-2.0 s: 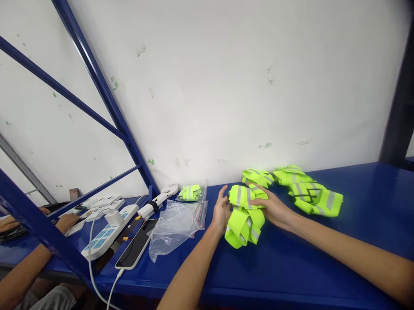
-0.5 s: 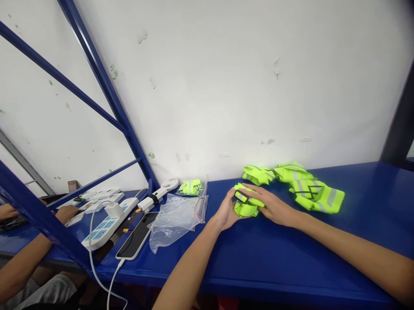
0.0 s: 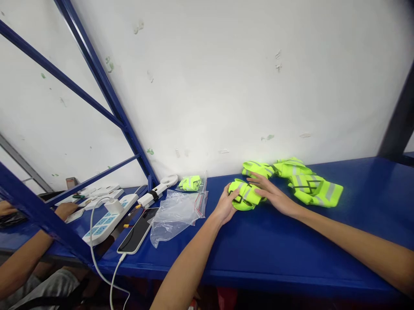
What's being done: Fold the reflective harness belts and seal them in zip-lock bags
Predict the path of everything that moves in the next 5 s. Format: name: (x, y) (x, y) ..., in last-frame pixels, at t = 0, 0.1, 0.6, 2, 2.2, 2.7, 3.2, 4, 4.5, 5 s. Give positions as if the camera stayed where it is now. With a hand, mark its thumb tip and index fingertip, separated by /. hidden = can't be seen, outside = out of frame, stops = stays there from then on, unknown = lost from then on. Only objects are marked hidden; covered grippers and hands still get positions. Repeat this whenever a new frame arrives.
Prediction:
neon yellow reflective harness belt: (245, 195) (245, 192) (249, 189) (254, 188) (258, 180) (260, 182) (260, 188) (265, 186) (262, 190) (261, 192)
clear zip-lock bag: (185, 207) (185, 207) (185, 207) (214, 188) (220, 192) (221, 192) (223, 198) (225, 188) (228, 190) (229, 189)
left hand: (240, 190)/(235, 181) (240, 190)/(235, 179) (244, 190)/(236, 178) (230, 191)/(228, 183) (239, 204)/(235, 191) (245, 208)/(241, 186) (247, 211)/(242, 193) (248, 201)/(239, 180) (254, 207)/(243, 178) (255, 206)/(250, 184)
right hand: (254, 193)/(249, 174) (253, 190)/(252, 172) (248, 194)/(246, 184) (256, 194)/(258, 185) (258, 188)/(261, 180) (259, 184)/(261, 178) (259, 182)/(262, 179) (266, 179)/(262, 179) (262, 183)/(260, 181) (259, 184)/(258, 181)

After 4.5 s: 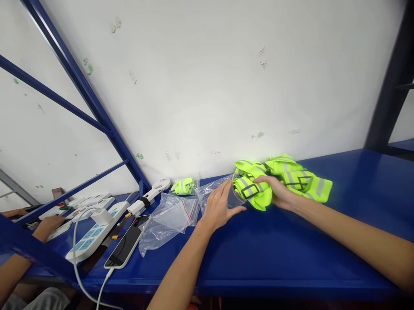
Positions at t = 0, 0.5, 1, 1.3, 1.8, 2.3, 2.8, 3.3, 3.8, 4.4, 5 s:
neon yellow reflective harness belt: (253, 191) (253, 192) (248, 189) (246, 190) (244, 191) (247, 187) (247, 189) (248, 192) (247, 191) (243, 188) (243, 196)
left hand: (246, 209)/(234, 180) (247, 208)/(241, 185) (242, 202)/(237, 183) (239, 198)/(235, 183) (240, 199)/(237, 186) (236, 201)/(235, 182) (236, 201)/(236, 184) (239, 203)/(238, 185) (241, 203)/(238, 184) (247, 205)/(237, 181) (247, 213)/(236, 183)
right hand: (253, 183)/(251, 182) (250, 184)/(250, 181) (247, 186)/(249, 177) (246, 192)/(244, 178) (244, 196)/(241, 184) (244, 188)/(248, 184) (244, 187)/(249, 184) (242, 192)/(244, 187) (242, 198)/(241, 186) (240, 194)/(245, 176) (242, 208)/(242, 194)

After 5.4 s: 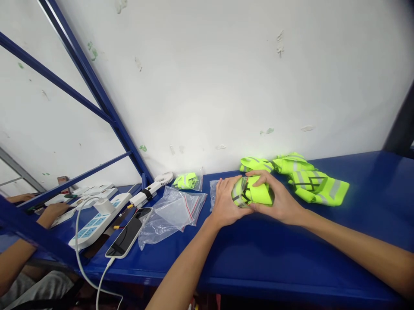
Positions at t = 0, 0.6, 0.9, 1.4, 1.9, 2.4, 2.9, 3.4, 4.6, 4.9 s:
neon yellow reflective harness belt: (252, 191) (250, 191) (247, 196) (249, 198) (248, 201) (241, 200) (238, 200) (233, 202) stops
clear zip-lock bag: (228, 193) (228, 194) (229, 195) (231, 193) (239, 197) (238, 198) (239, 199) (236, 200) stops
left hand: (255, 209)/(243, 177) (255, 210)/(243, 179) (258, 211)/(247, 183) (259, 217)/(249, 183) (267, 218)/(260, 189) (267, 218)/(261, 191) (246, 199)/(252, 181) (250, 189)/(247, 180) (242, 179)/(239, 181) (241, 178)/(240, 179)
right hand: (251, 202)/(256, 188) (247, 202)/(252, 190) (248, 197)/(239, 184) (246, 201)/(240, 185) (247, 197)/(251, 194) (248, 199)/(251, 199) (249, 199)/(249, 201) (249, 187)/(247, 193) (247, 194)/(249, 198) (247, 194)/(250, 193)

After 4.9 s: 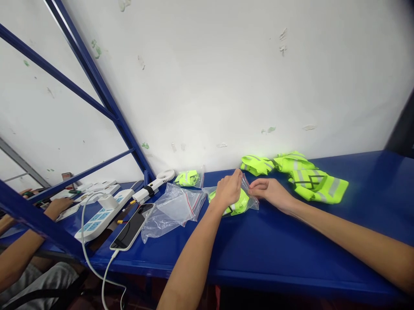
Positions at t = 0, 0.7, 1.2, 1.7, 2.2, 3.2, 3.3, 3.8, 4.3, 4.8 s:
left hand: (242, 176)/(241, 178) (236, 173)/(237, 176) (239, 174)/(239, 177) (241, 175)/(241, 178) (241, 175)/(241, 177) (242, 176)/(242, 178) (241, 176)/(241, 178) (244, 178)/(244, 180) (246, 181)/(245, 185) (240, 176)/(241, 180)
right hand: (248, 192)/(250, 191) (252, 203)/(252, 208) (250, 191)/(248, 190) (247, 192)/(251, 199) (246, 193)/(249, 198) (246, 192)/(250, 198) (246, 192)/(250, 198) (246, 188)/(246, 194) (245, 185)/(246, 190) (246, 190)/(251, 195)

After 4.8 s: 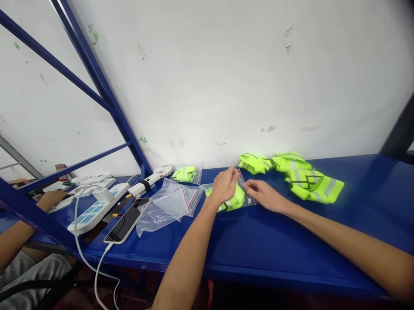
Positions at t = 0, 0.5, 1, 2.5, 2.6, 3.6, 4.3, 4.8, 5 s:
neon yellow reflective harness belt: (228, 197) (226, 194) (225, 195) (210, 170) (211, 169) stops
clear zip-lock bag: (231, 194) (228, 191) (226, 191) (210, 170) (211, 169) stops
neon yellow reflective harness belt: (255, 163) (255, 163) (255, 163) (255, 163) (255, 163) (245, 191) (242, 204) (240, 206) (237, 206)
left hand: (237, 174)/(239, 178) (230, 169)/(232, 172) (229, 169)/(232, 173) (222, 182)/(220, 177) (221, 181)/(218, 177) (239, 187)/(239, 179) (230, 176)/(224, 166) (240, 183)/(236, 170) (231, 173)/(230, 173)
right hand: (244, 187)/(247, 193) (243, 187)/(246, 192) (244, 187)/(242, 189) (228, 166)/(226, 168) (233, 164)/(230, 159) (252, 180)/(245, 179) (249, 184)/(252, 189) (254, 171)/(256, 186) (254, 175)/(256, 184)

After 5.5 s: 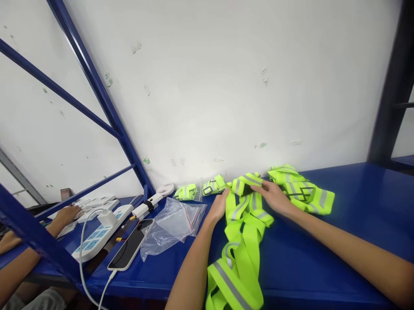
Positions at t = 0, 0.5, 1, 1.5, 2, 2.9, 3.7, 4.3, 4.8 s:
neon yellow reflective harness belt: (243, 234) (261, 240) (267, 245) (270, 243) (266, 243) (266, 242) (267, 246) stops
left hand: (229, 190)/(236, 200) (235, 196)/(236, 190) (239, 200)/(235, 186) (247, 208)/(251, 201) (233, 199)/(231, 190) (236, 202)/(235, 190) (239, 197)/(238, 188) (232, 186)/(248, 189) (238, 195)/(236, 190)
right hand: (252, 186)/(248, 182) (248, 193)/(246, 199) (250, 187)/(247, 193) (254, 188)/(252, 186) (249, 192)/(252, 192) (250, 190)/(254, 184) (251, 196)/(241, 187) (252, 193)/(245, 184) (250, 192)/(248, 182)

